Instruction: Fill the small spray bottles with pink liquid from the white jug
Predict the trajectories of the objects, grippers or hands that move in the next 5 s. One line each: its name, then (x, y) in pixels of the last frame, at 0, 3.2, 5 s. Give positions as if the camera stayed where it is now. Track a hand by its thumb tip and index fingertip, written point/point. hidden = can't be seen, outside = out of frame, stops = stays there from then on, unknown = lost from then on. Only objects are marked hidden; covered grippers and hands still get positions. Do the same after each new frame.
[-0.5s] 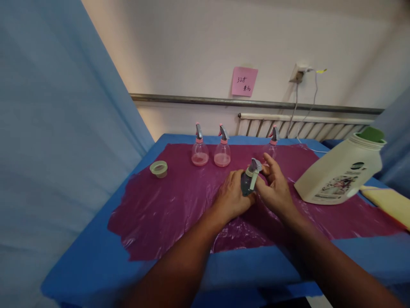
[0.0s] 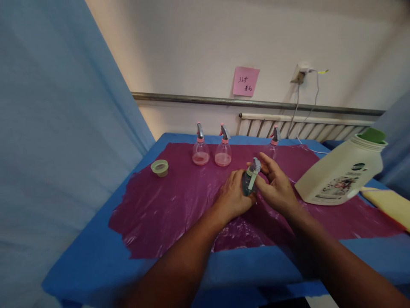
teal spray bottle: (248, 185) (241, 180) (239, 179)
grey and green spray head: (254, 169) (171, 217) (171, 217)
white jug with green spout: (343, 173) (343, 173) (311, 171)
left hand: (252, 193)/(250, 178) (244, 191)/(238, 169) (243, 189)/(234, 166)
right hand: (251, 175)/(258, 154) (361, 179)/(370, 171) (322, 159)/(320, 159)

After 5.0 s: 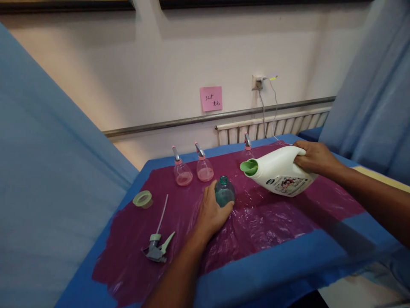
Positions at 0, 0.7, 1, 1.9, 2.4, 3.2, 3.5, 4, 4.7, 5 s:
teal spray bottle: (224, 192) (221, 188) (219, 188) (213, 187) (213, 185) (215, 183) (215, 183) (216, 184) (217, 181) (219, 181)
white jug with green spout: (282, 171) (275, 171) (272, 172) stops
left hand: (230, 202)/(218, 181) (227, 197)/(215, 177) (224, 198)/(214, 177) (209, 199)/(212, 175) (206, 197)/(214, 173) (204, 196)/(215, 173) (203, 196)/(216, 173) (204, 195)/(216, 174) (203, 192)/(218, 171) (202, 190)/(218, 170)
right hand: (293, 155)/(292, 155) (284, 153)/(286, 150) (279, 154)/(284, 151) (274, 156)/(279, 153) (273, 156)/(278, 153) stops

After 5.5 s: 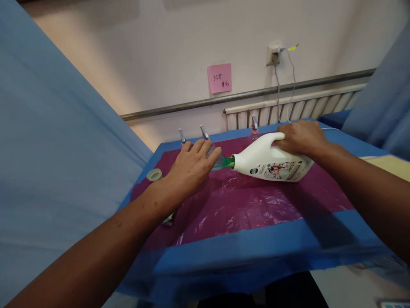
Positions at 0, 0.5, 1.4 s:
teal spray bottle: (218, 162) (220, 162) (226, 159)
left hand: (202, 166)/(219, 152) (203, 164)/(220, 153) (212, 155)/(228, 151)

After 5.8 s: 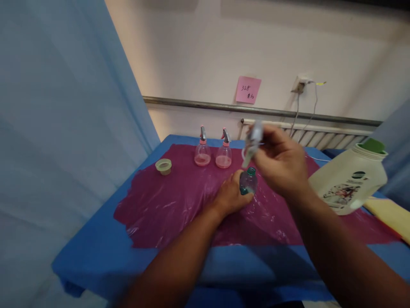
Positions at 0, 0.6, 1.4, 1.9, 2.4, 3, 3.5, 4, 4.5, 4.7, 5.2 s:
grey and green spray head: (254, 139) (265, 153) (260, 164) (259, 167) (252, 166) stops
left hand: (251, 195)/(246, 175) (250, 194)/(246, 177) (251, 195)/(247, 178) (252, 194)/(248, 180) (252, 193)/(253, 176) (252, 195)/(250, 167) stops
right hand: (247, 147)/(248, 132) (256, 154)/(260, 151) (252, 170)/(251, 167) (252, 173)/(250, 171) (248, 172)/(253, 172) (251, 170)/(259, 158) (251, 172)/(254, 158) (250, 172)/(258, 156) (246, 172)/(256, 156) (250, 172)/(256, 155) (250, 174)/(258, 155)

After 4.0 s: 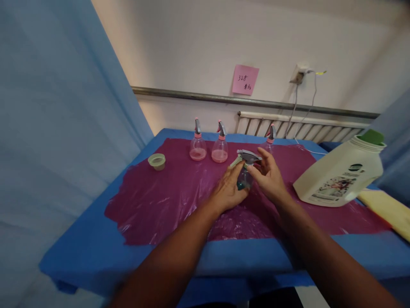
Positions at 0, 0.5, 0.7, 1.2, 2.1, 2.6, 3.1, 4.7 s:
teal spray bottle: (244, 180) (243, 181) (244, 180) (244, 180) (249, 161) (244, 154) (248, 148) (248, 148)
grey and green spray head: (247, 157) (246, 158) (247, 158) (247, 158) (261, 135) (252, 133) stops
clear pink spray bottle: (220, 151) (220, 151) (220, 151) (220, 151) (220, 151) (220, 151) (220, 151) (242, 179)
grey and pink spray head: (221, 130) (221, 130) (221, 130) (221, 130) (221, 130) (221, 130) (221, 130) (249, 156)
left hand: (247, 189)/(245, 160) (247, 189)/(245, 161) (248, 189)/(246, 161) (248, 190)/(246, 161) (244, 185)/(238, 160) (244, 188)/(245, 170) (242, 187)/(242, 185) (251, 188)/(244, 171)
right hand: (245, 167)/(254, 150) (242, 167)/(252, 150) (245, 167)/(252, 149) (246, 168)/(254, 149) (252, 144)/(258, 137) (246, 142)/(254, 136) (223, 139)/(230, 128) (248, 168)/(256, 151)

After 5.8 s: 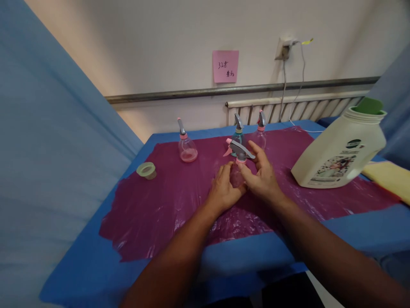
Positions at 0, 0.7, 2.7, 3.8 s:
grey and pink spray head: (239, 151) (239, 150) (141, 228) (149, 215)
right hand: (237, 164)/(247, 141) (239, 164)/(246, 141) (154, 215)/(152, 218) (355, 163)/(373, 152)

